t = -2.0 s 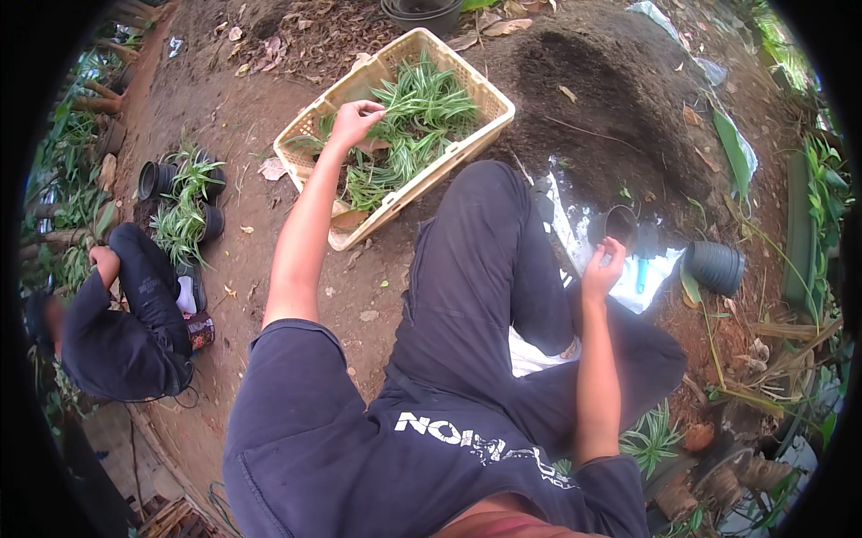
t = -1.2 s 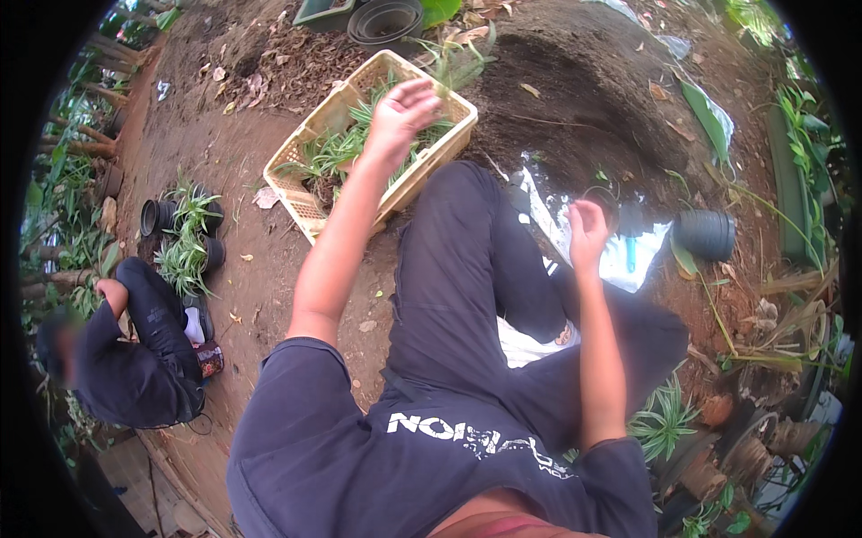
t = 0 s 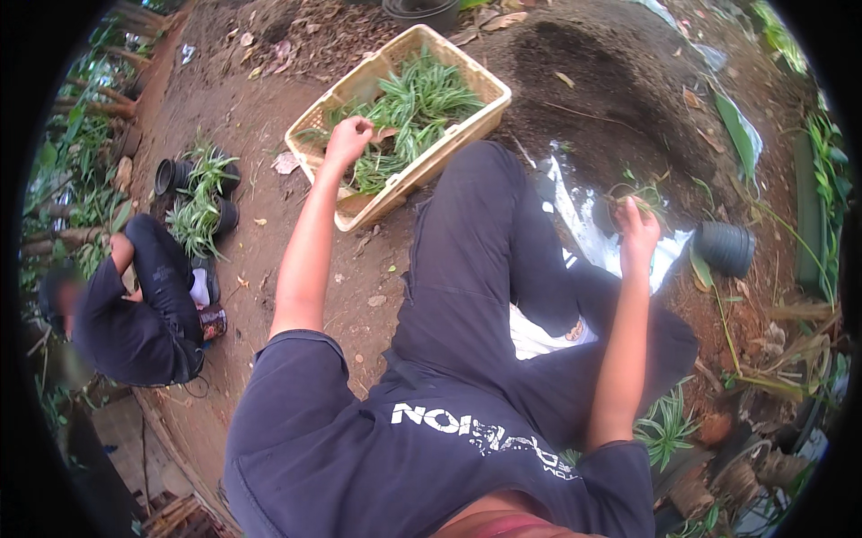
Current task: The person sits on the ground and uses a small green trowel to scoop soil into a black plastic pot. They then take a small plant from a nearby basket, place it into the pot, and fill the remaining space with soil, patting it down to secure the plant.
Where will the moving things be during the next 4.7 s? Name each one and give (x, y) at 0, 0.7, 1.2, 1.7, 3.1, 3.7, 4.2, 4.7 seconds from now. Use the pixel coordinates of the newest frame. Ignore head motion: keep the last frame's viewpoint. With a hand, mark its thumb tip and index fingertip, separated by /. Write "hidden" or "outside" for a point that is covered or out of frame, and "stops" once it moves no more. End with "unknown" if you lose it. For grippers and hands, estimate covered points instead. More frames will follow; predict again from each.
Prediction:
bunch of spider plant cuttings: (642, 196) (631, 192) (631, 192) (633, 193) (617, 194) (617, 196) stops
left hand: (370, 133)/(367, 127) (354, 170)/(365, 158) (365, 145)/(362, 139) (383, 124)/(378, 122) (330, 85)/(330, 86) (396, 134)/(413, 123) (384, 101)/(368, 98) (375, 91)/(372, 95)
right hand: (628, 199)/(627, 195) (619, 201)/(618, 197) (619, 200)/(618, 196) (617, 202)/(616, 197) (590, 207)/(591, 205) (590, 209)/(592, 207) (594, 212)/(596, 211) (597, 211)/(600, 212)

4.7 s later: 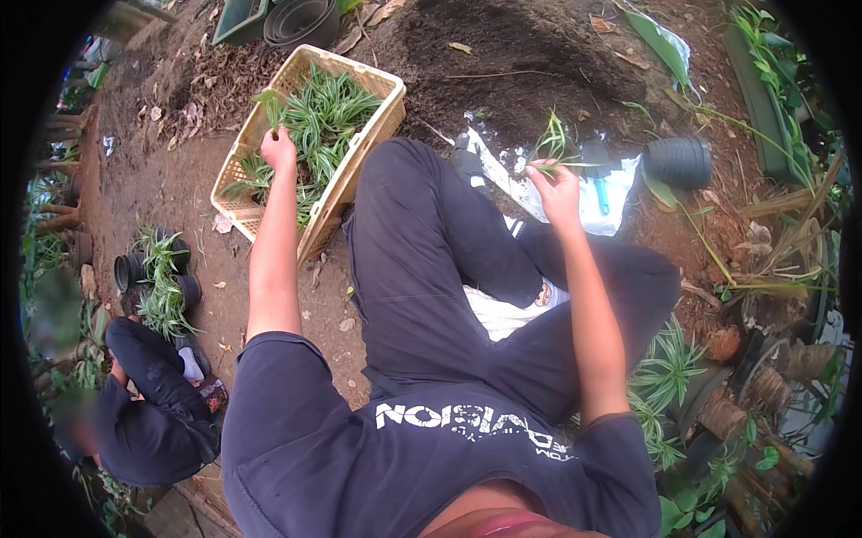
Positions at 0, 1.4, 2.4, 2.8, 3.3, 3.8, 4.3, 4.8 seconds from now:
bunch of spider plant cuttings: (554, 148) (547, 153) (586, 116) (581, 139) (576, 130) (572, 135) stops
left hand: (282, 124)/(282, 128) (345, 136)/(354, 122) (475, 108)/(474, 106) (568, 119)/(567, 108) (562, 152)/(567, 152) (559, 151)/(560, 155) (565, 162)/(566, 160) (559, 159)/(549, 129)
right hand: (529, 170)/(533, 169) (525, 173)/(527, 171) (565, 157)/(563, 145) (576, 159)/(567, 151) (571, 153)/(563, 148) (575, 159)/(569, 151) (569, 156)/(574, 150) (565, 156)/(554, 156)

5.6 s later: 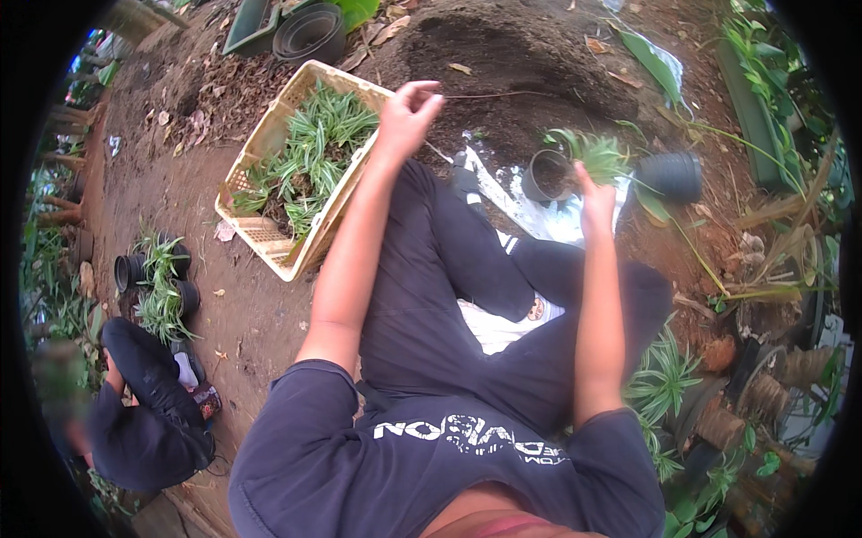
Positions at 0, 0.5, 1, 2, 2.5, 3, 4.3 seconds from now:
bunch of spider plant cuttings: (594, 157) (584, 162) (575, 164) (582, 162) (634, 168) (626, 173) (581, 162)
spider plant cutting: hidden hidden hidden (361, 121) (535, 123) (531, 121) (495, 127)
left hand: (439, 101)/(438, 88) (357, 170)/(359, 157) (357, 170)/(353, 163) (351, 111)/(345, 102) (505, 114)/(529, 96) (540, 138)/(533, 136) (535, 148)/(528, 125)
right hand: (577, 166)/(583, 160) (565, 171)/(569, 168) (560, 176)/(562, 175) (566, 173)/(570, 168) (609, 171)/(614, 164) (598, 177)/(597, 170) (558, 179)/(558, 176)

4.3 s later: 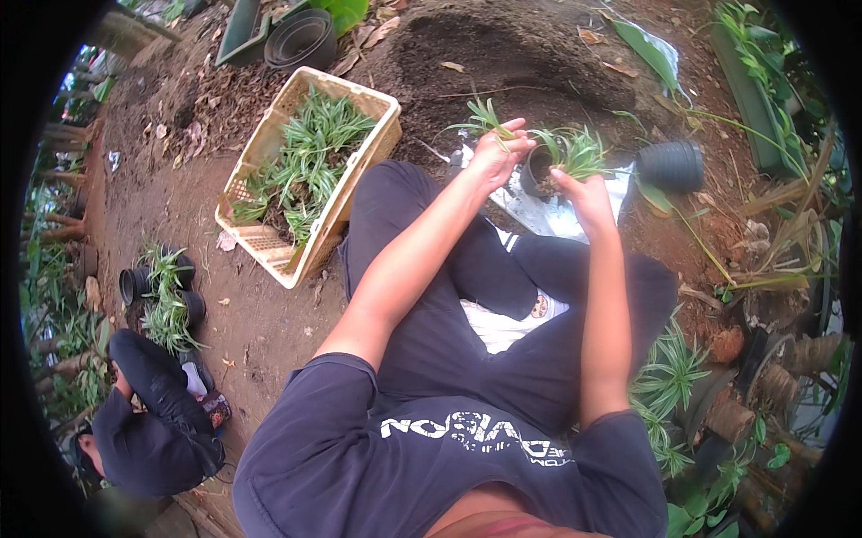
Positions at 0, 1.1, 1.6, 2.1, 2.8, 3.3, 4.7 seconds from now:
spider plant cutting: (488, 124) (491, 119) (502, 123) (517, 132) (543, 139) (533, 137) hidden
left hand: (528, 142)/(521, 119) (526, 124)/(537, 122) (531, 135)/(540, 139) (532, 144)/(545, 153) (548, 181)/(552, 168) (549, 166)/(549, 156) (555, 182)/(552, 165)

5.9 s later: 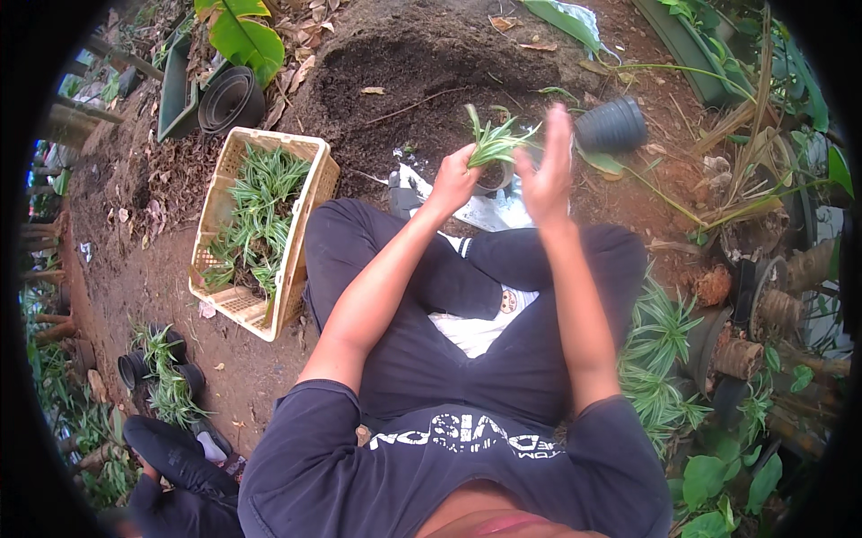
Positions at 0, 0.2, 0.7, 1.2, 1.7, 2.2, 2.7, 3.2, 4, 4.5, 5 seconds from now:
bunch of spider plant cuttings: (494, 143) (500, 140) (502, 141) (498, 148) (477, 146) (453, 122) (455, 129) (439, 124) (449, 127) (450, 124) (476, 107)
left hand: (485, 161)/(491, 152) (494, 157)/(501, 150) (491, 163)/(492, 152) (490, 160)/(501, 158) (487, 162)/(494, 159) (460, 131)/(472, 154) (467, 130)/(476, 147) (448, 119)/(460, 128) (465, 129)/(469, 130) (466, 124)/(473, 131) (491, 112)/(488, 124)
right hand: (514, 153)/(536, 116) (522, 150)/(526, 146) (456, 213)/(448, 162) (540, 135)/(560, 114) (472, 211)/(472, 151) (481, 165)/(482, 155) (476, 169)/(476, 160) (477, 171)/(474, 167) (479, 179)/(477, 173) (477, 178)/(474, 170) (550, 144)/(552, 143)

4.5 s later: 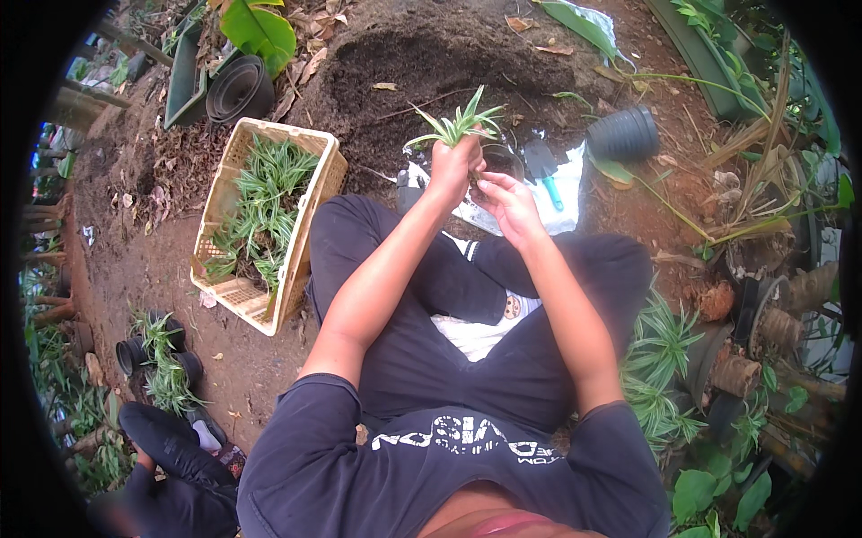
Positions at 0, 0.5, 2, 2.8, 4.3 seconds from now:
bunch of spider plant cuttings: (459, 126) (486, 110) (501, 135) (491, 122) (497, 114)
left hand: (476, 127)/(482, 135) (500, 115)/(497, 128) (508, 142)/(510, 150) (503, 124)/(497, 139) (513, 137)/(513, 138)
right hand: (484, 183)/(481, 174) (558, 151)/(560, 150) (503, 177)/(508, 163) (498, 171)/(499, 160) (516, 157)/(520, 153)

